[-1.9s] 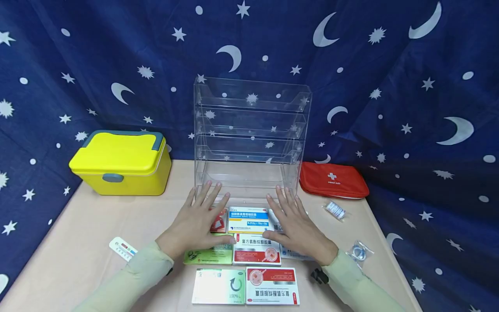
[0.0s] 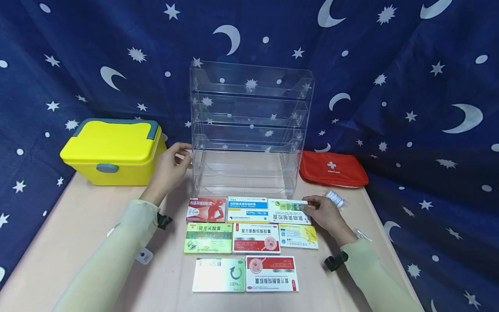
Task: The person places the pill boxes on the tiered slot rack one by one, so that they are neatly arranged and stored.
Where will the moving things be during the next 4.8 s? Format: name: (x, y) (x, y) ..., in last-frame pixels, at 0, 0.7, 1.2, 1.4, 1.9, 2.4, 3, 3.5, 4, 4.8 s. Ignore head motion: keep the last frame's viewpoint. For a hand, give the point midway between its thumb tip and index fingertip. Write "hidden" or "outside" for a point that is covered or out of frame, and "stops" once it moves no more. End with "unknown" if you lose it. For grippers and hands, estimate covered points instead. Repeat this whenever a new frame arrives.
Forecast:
white pill box with green picture strip: (289, 211) (292, 210) (295, 192) (284, 168) (245, 88) (228, 67) (221, 74) stops
right hand: (309, 205) (315, 207) (322, 190) (314, 165) (275, 80) (255, 55) (250, 62) (285, 108) (320, 216) (317, 232)

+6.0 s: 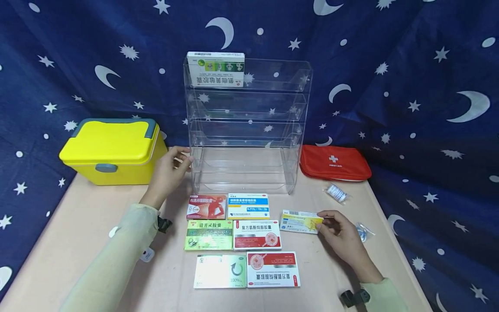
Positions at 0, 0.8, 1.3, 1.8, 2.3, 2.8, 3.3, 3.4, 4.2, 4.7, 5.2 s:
yellow and white pill box: (302, 222) (294, 122) (281, 58) (276, 61) (277, 69) (279, 71) stops
right hand: (325, 223) (323, 116) (308, 46) (302, 45) (302, 54) (304, 58) (311, 65) (307, 80) (293, 238) (293, 262) (298, 261)

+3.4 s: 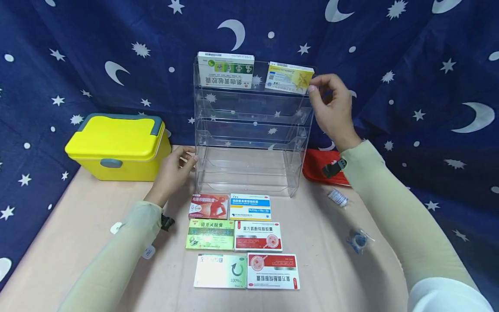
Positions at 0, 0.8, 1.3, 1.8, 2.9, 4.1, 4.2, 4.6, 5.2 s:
red and white pill box: (273, 271) (273, 271) (273, 271) (274, 271) (265, 223) (224, 101) stops
right hand: (317, 84) (295, 240) (294, 264) (299, 264) (294, 218) (249, 94) (249, 95) (250, 95) (266, 136)

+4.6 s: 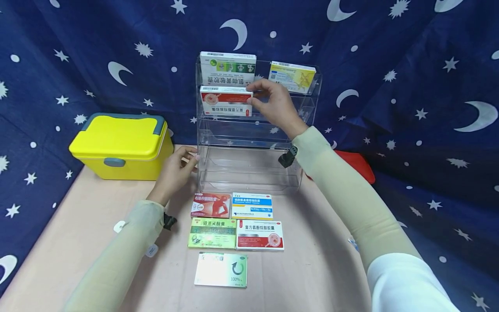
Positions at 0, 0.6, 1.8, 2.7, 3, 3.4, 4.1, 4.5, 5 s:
red and white pill box: (260, 235) (260, 235) (262, 235) (264, 232) (264, 233) (270, 206) (289, 99) (285, 97) (283, 102)
right hand: (252, 94) (268, 135) (285, 230) (287, 234) (286, 234) (294, 204) (316, 89) (309, 82) (307, 89)

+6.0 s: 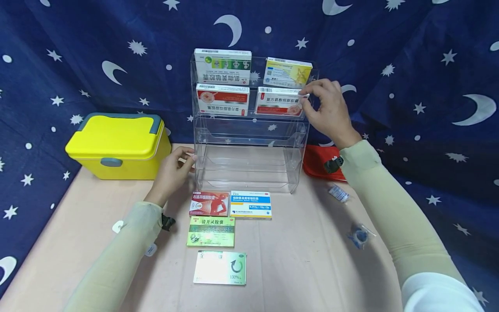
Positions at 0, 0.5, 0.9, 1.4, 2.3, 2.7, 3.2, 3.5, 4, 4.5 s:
right hand: (307, 94) (311, 94) (294, 138) (266, 208) (272, 207) (273, 201) (272, 203) (273, 204) (276, 203) (274, 209)

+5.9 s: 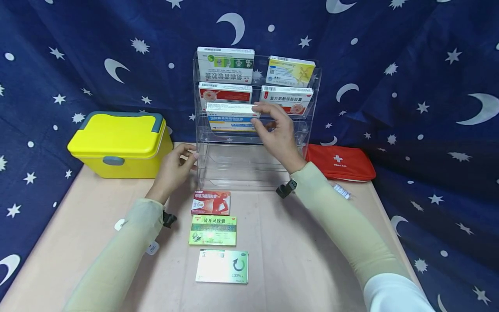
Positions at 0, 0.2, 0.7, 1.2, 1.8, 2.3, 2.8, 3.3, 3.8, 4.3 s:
blue and white pill box: (232, 117) (230, 119) (223, 126) stops
pale green pill box with circular arrow: (222, 266) (222, 266) (222, 266) (222, 266) (222, 266) (222, 266) (222, 266) (222, 268) (222, 268) (224, 256)
right hand: (256, 114) (252, 115) (245, 123) (246, 125) (253, 132) (255, 204) (247, 255) (245, 267) (244, 265) (248, 257)

